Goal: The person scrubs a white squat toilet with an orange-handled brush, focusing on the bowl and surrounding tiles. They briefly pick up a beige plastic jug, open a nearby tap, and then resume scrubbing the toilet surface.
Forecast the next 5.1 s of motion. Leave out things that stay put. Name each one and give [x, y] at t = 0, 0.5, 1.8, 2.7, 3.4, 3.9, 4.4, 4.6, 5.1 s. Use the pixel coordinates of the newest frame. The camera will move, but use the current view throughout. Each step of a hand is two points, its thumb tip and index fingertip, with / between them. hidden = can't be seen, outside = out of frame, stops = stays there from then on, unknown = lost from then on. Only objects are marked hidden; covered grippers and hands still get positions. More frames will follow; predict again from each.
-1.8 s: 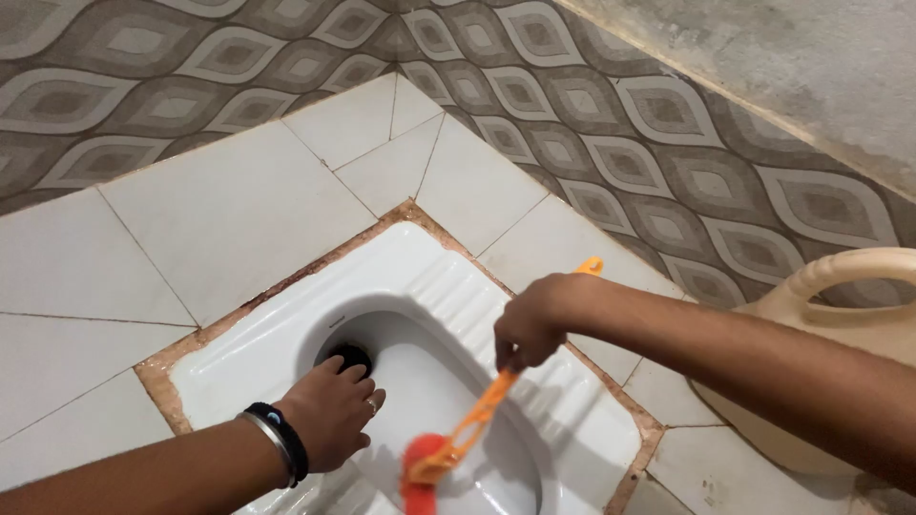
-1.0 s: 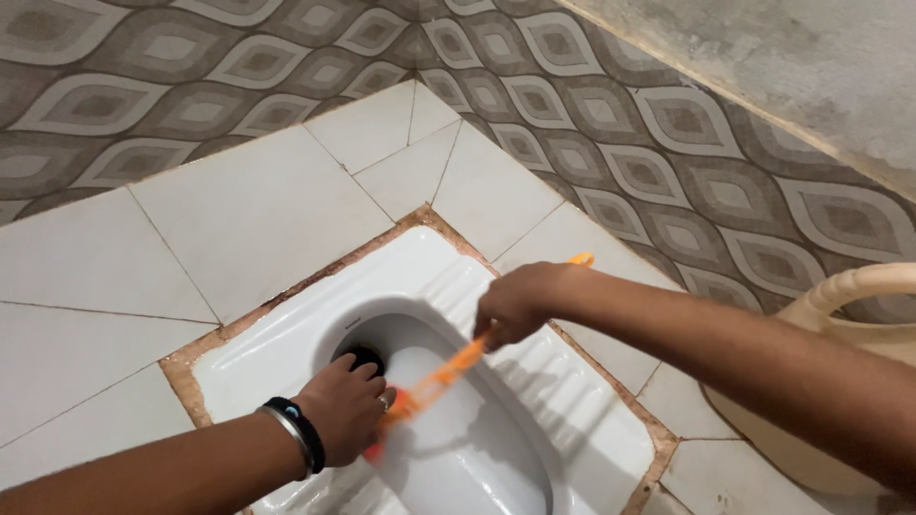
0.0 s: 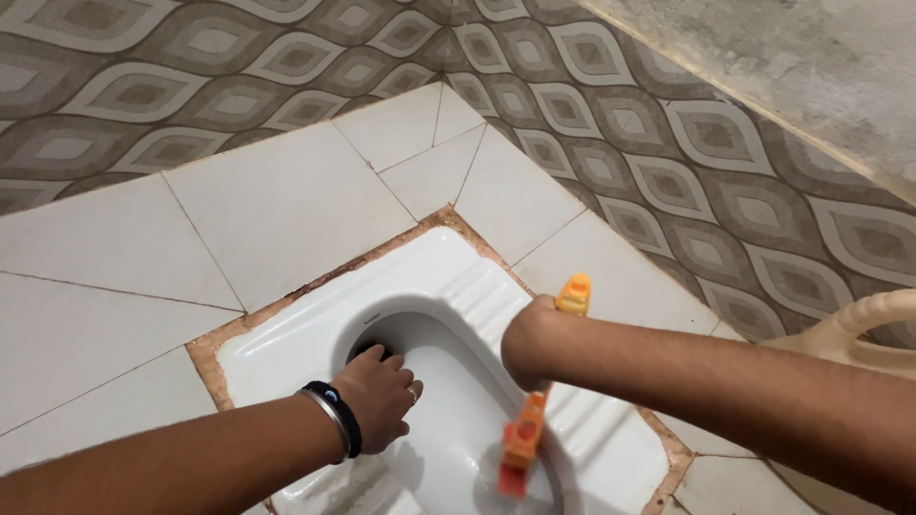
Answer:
orange-handled toilet brush: [538, 398] [498, 373] [446, 378] [472, 403] [476, 399] [479, 399] [482, 418] [484, 407] [486, 418]
left hand: [401, 435]/[406, 390] [394, 431]/[399, 387] [369, 424]/[361, 392] [364, 420]/[364, 380] [375, 421]/[375, 386] [383, 426]/[383, 391] [391, 433]/[393, 392] stops
right hand: [546, 380]/[542, 365] [504, 359]/[508, 342] [462, 373]/[479, 382] [504, 404]/[510, 408] [506, 403]/[504, 396] [489, 402]/[497, 416] [515, 433]/[522, 424] [509, 408]/[513, 409] [520, 419]/[523, 416]

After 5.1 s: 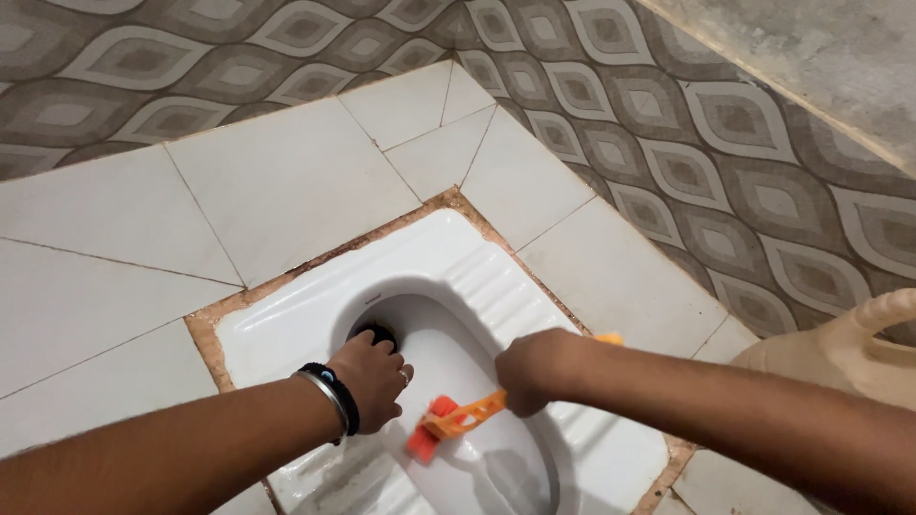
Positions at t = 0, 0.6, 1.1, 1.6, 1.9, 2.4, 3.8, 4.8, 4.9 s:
orange-handled toilet brush: [495, 403] [527, 406] [498, 350] [523, 360] [473, 388] [451, 355] [517, 394] [530, 419] [530, 421]
left hand: [393, 416]/[395, 376] [396, 416]/[398, 376] [392, 415]/[393, 375] [393, 409]/[394, 369] [379, 404]/[372, 372] [367, 370]/[367, 331] [399, 397]/[394, 364] [410, 403]/[404, 372] [411, 404]/[405, 372]
right hand: [530, 406]/[533, 403] [559, 401]/[555, 389] [540, 353]/[544, 351] [558, 366]/[558, 362] [493, 397]/[501, 396] [454, 362]/[454, 372] [533, 394]/[524, 391] [542, 417]/[537, 413] [538, 418]/[529, 410]

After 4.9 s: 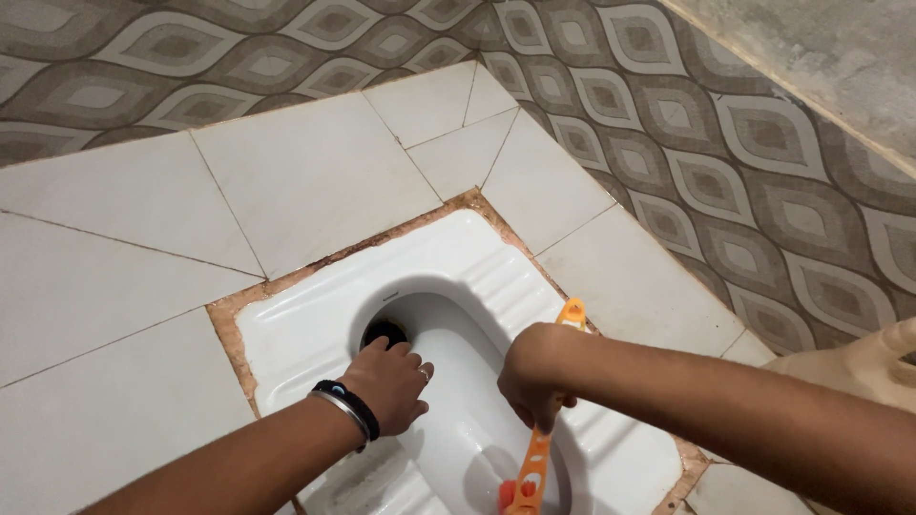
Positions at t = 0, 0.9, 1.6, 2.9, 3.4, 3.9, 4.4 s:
orange-handled toilet brush: [542, 432] [530, 418] [519, 405] [505, 416] stops
left hand: [422, 408]/[416, 375] [419, 411]/[413, 378] [418, 413]/[412, 380] [403, 410]/[404, 370] [399, 409]/[401, 367] [399, 399]/[400, 359] [380, 447]/[417, 384]
right hand: [551, 430]/[541, 421] [544, 408]/[552, 403] [537, 390]/[536, 385] [519, 420]/[507, 414] [522, 410]/[510, 415] [529, 414]/[516, 417] [552, 414]/[543, 418]

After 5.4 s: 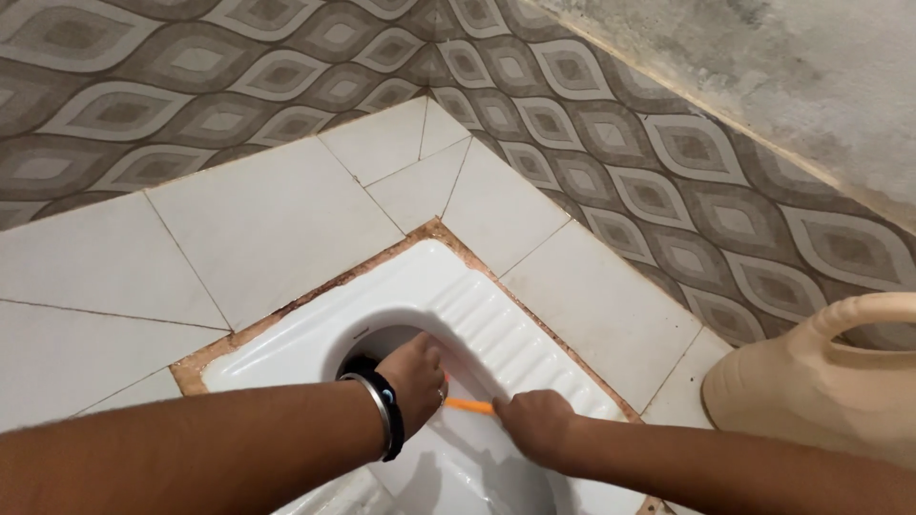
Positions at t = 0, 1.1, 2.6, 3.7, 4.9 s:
orange-handled toilet brush: [484, 408] [439, 424] [531, 411] [534, 400] [472, 423]
left hand: [404, 412]/[420, 387] [368, 399]/[385, 374] [352, 422]/[368, 397] [365, 441]/[382, 414] [348, 434]/[363, 412]
right hand: [522, 430]/[506, 404] [444, 426]/[441, 441] [582, 432]/[541, 402] [586, 423]/[547, 393] [487, 437]/[483, 431]

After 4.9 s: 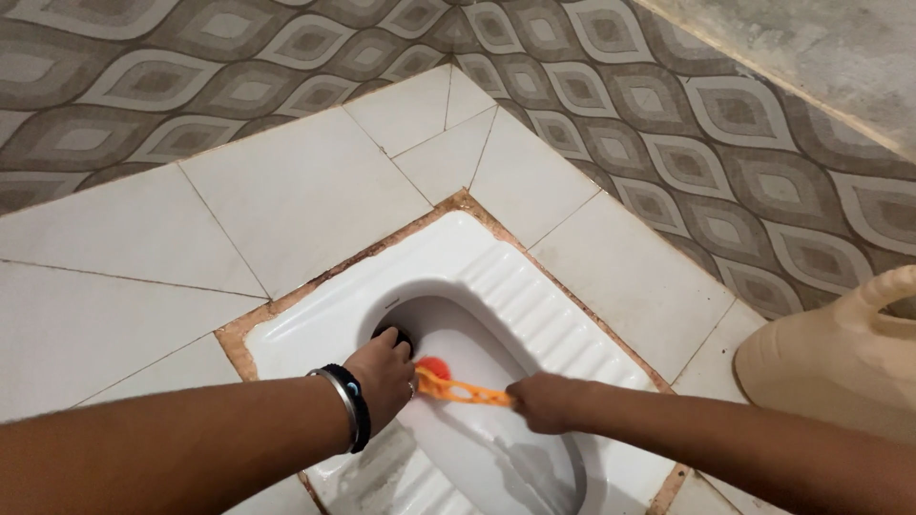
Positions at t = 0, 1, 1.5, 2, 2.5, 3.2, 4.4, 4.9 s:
orange-handled toilet brush: [498, 398] [529, 392] [545, 413] [545, 421] [556, 433] [541, 420] [543, 265] [523, 281]
left hand: [379, 403]/[392, 383] [386, 401]/[403, 378] [393, 401]/[413, 378] [391, 409]/[411, 385] [400, 408]/[420, 383] [396, 411]/[413, 388] [410, 272]/[420, 245] [407, 268]/[424, 237]
right hand: [513, 411]/[509, 406] [569, 412]/[553, 389] [592, 421]/[579, 420] [562, 418]/[551, 423] [591, 431]/[583, 439] [561, 422]/[577, 411] [575, 298]/[559, 262] [552, 317]/[539, 280]

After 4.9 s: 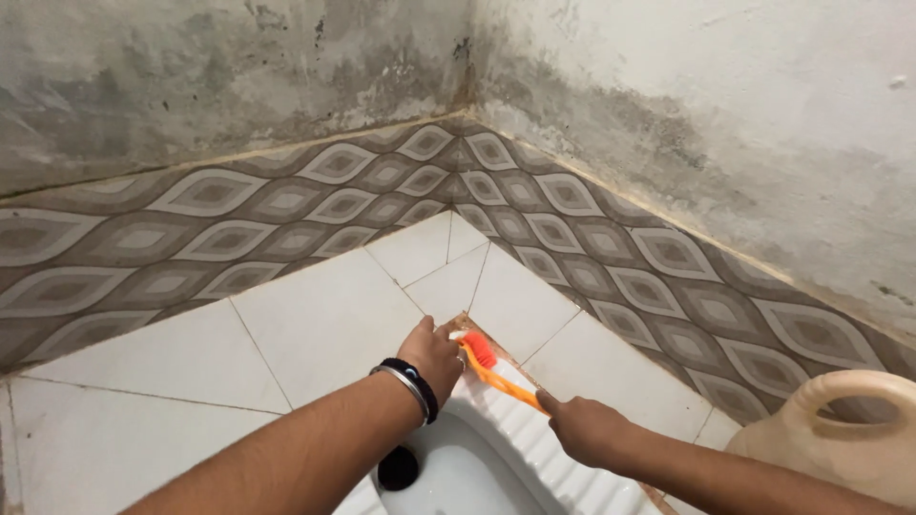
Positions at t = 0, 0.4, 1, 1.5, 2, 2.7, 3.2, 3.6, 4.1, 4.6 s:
orange-handled toilet brush: [527, 396] [514, 409] [531, 400] [516, 411] [456, 452] [458, 425] [428, 443] [464, 431] [477, 428] [496, 435]
left hand: [437, 388]/[448, 363] [446, 368]/[456, 342] [431, 386]/[438, 367] [416, 395]/[422, 359] [392, 401]/[401, 361] [390, 413]/[399, 375] [388, 420]/[395, 387] [364, 429]/[374, 406] [367, 431]/[378, 404] [381, 426]/[390, 402]
right hand: [553, 426]/[540, 395] [552, 438]/[530, 402] [565, 426]/[543, 392] [554, 434]/[530, 402] [518, 468]/[476, 441] [509, 446]/[472, 416] [481, 451]/[439, 429] [504, 441]/[469, 421] [518, 443]/[484, 417] [542, 444]/[504, 421]

